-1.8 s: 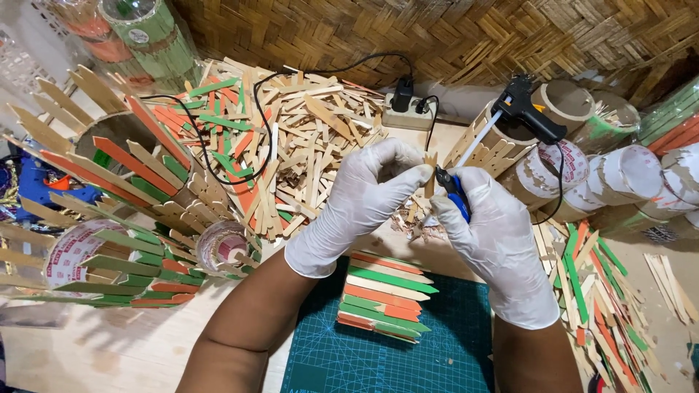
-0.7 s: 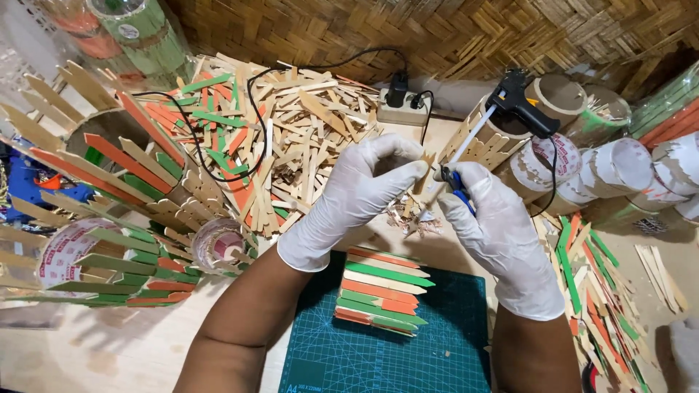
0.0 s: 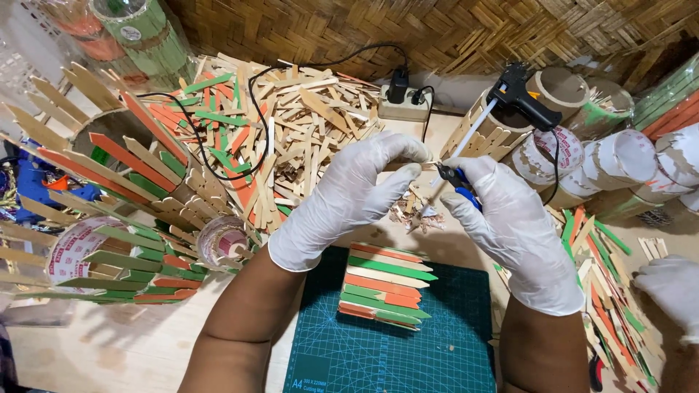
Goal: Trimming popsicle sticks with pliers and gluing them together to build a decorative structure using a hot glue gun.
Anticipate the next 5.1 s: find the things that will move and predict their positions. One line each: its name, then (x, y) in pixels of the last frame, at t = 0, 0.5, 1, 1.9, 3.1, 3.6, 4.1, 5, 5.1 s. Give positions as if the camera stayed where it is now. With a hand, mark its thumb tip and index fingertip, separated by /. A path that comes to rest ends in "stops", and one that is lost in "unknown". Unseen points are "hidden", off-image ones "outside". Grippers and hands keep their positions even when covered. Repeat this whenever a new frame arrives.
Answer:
blue-handled cutting pliers: (460, 184) (460, 185) (458, 185) (460, 184) (453, 180) (442, 172) (454, 174) (461, 176) (461, 176)
plain wooden popsicle stick: (419, 164) (419, 166) (421, 168) (420, 167) (419, 159) (404, 152) (406, 159) stops
left hand: (418, 164)/(426, 156) (420, 168)/(429, 163) (421, 164)/(433, 159) (422, 168)/(433, 155) (416, 160)/(425, 150) (407, 149)/(415, 139) (415, 153)/(419, 115) (412, 159)/(419, 116) (411, 160)/(419, 115)
right hand: (443, 190)/(443, 161) (442, 189)/(444, 163) (445, 187)/(442, 166) (444, 186)/(451, 187) (443, 185)/(435, 175) (430, 174)/(432, 172) (436, 179)/(437, 160) (444, 180)/(451, 147) (445, 181)/(453, 147)

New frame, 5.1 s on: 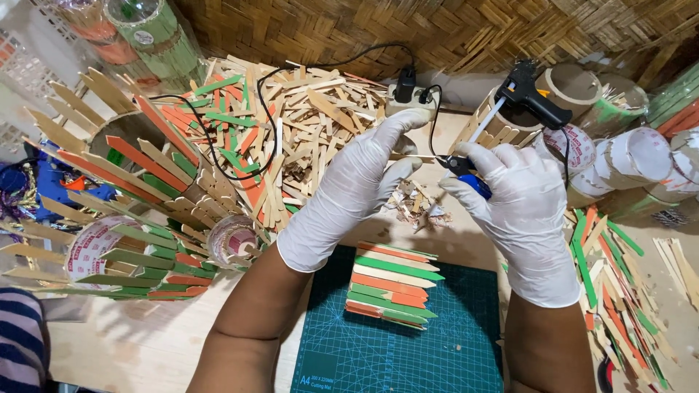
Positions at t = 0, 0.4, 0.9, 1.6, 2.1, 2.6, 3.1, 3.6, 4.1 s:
blue-handled cutting pliers: (467, 176) (466, 175) (488, 190) (537, 305) (511, 357) (491, 281) (540, 266) (481, 272) (544, 289)
plain wooden popsicle stick: (414, 156) (414, 156) (433, 172) (503, 307) hidden hidden hidden hidden hidden
left hand: (416, 160)/(424, 115) (423, 159)/(429, 110) (440, 178)/(439, 118) (426, 281)/(434, 231) (338, 310)/(362, 294) (381, 299)/(396, 275) (389, 302)/(396, 290) (383, 306)/(391, 279) (396, 333)/(406, 293)
right hand: (452, 180)/(459, 147) (446, 178)/(458, 155) (436, 187)/(443, 157) (518, 303)/(505, 272) (492, 357)/(486, 345) (475, 257)/(463, 258) (526, 269)/(538, 252) (457, 244)/(450, 230) (516, 281)/(531, 258)

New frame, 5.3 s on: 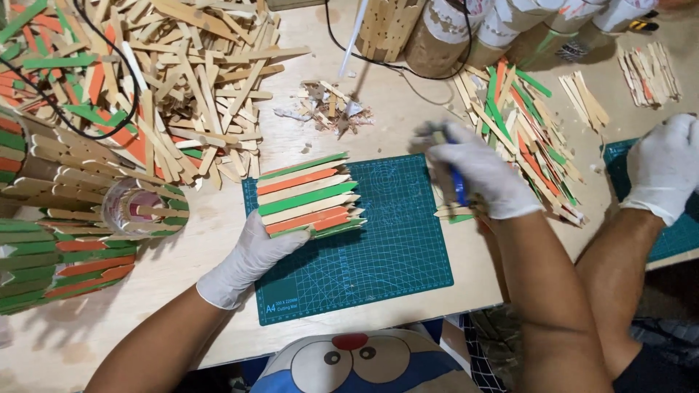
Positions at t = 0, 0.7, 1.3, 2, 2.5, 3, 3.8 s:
blue-handled cutting pliers: (454, 175) (490, 166) (447, 210) (426, 215) stops
short tube covered in orange, green and plain sticks: (309, 198) (311, 200) (317, 199) (317, 204) (318, 196) (313, 199) (302, 178)
black hot glue gun: hidden hidden hidden outside outside (405, 23) (375, 191)
bunch of short cut stick pieces: (454, 213) (459, 137) stops
cream and black utility knife: (443, 164) hidden hidden (476, 226) (476, 226) (476, 226) hidden
left hand: (314, 233)/(314, 195) (317, 235)/(315, 199) (319, 241)/(326, 201) (318, 248)/(339, 212) (311, 233)/(324, 202) (310, 225)/(317, 199) (306, 222)/(310, 181)
right hand: (413, 159)/(414, 129) (460, 141)/(462, 120) (437, 199)/(451, 179) outside outside unknown

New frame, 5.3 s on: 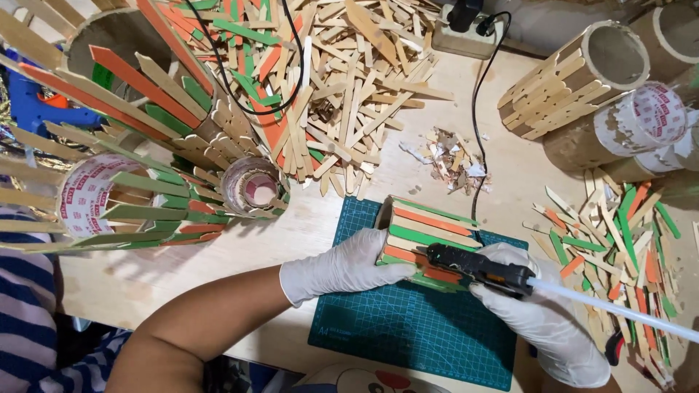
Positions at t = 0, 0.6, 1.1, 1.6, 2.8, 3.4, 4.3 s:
short tube covered in orange, green and plain sticks: (428, 242) (430, 244) (430, 244) (430, 245) (431, 245) (431, 247) (430, 262)
black hot glue gun: (483, 269) (477, 274) (476, 275) (478, 275) (477, 275) (477, 279) (684, 42)
left hand: (414, 269)/(428, 242) (415, 273)/(429, 242) (416, 275)/(431, 241) (415, 275)/(429, 243) (417, 276)/(432, 240) (418, 278)/(431, 243) (421, 289)/(433, 265)
right hand: (472, 283)/(472, 265) (464, 292)/(472, 272) (466, 290)/(472, 275) (466, 293)/(472, 279) (467, 291)/(474, 276) (469, 290)/(472, 283) (661, 80)/(663, 69)

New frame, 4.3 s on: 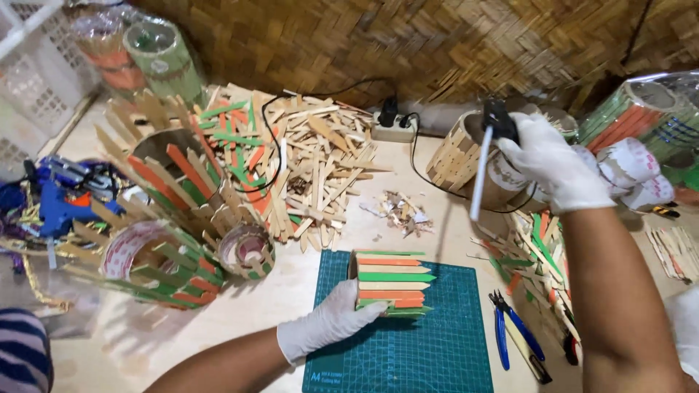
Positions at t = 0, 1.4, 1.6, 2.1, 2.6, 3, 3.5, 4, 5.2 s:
black hot glue gun: (498, 120) (490, 133) stops
short orange stick piece: (491, 248) (491, 248) (489, 250) (483, 254) (470, 272) (445, 308) (414, 306) (413, 309) (385, 294)
right hand: (501, 141)/(502, 135) (515, 247)/(504, 239) (482, 250)/(474, 239) (489, 250)/(480, 243) (475, 263)/(477, 250) (456, 313)/(466, 323) (432, 308)/(430, 317) (434, 309)/(425, 314) (408, 293)/(396, 295)

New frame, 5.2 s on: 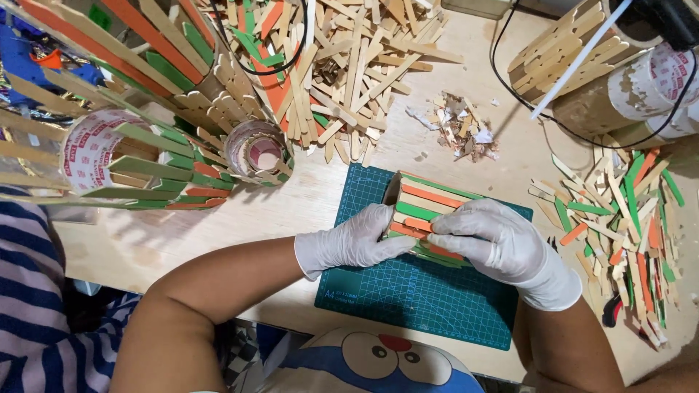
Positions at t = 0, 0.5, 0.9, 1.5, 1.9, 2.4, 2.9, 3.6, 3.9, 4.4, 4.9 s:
left hand: (420, 241)/(425, 232) (420, 243)/(426, 231) (420, 241)/(429, 228) (421, 242)/(432, 230) (424, 242)/(431, 232) (426, 239)/(428, 229) (428, 243)/(432, 230) (427, 250)/(430, 230) (426, 251)/(431, 231) (418, 240)/(418, 241) (411, 228)/(416, 237)
right hand: (451, 240)/(436, 240) (443, 241)/(426, 236) (440, 242)/(425, 234) (446, 254)/(428, 242) (448, 252)/(432, 242) (426, 239)/(425, 224) (421, 236)/(419, 228) (423, 235)/(416, 229) (422, 233)/(414, 228) (435, 234)/(430, 220) (427, 232)/(425, 223)

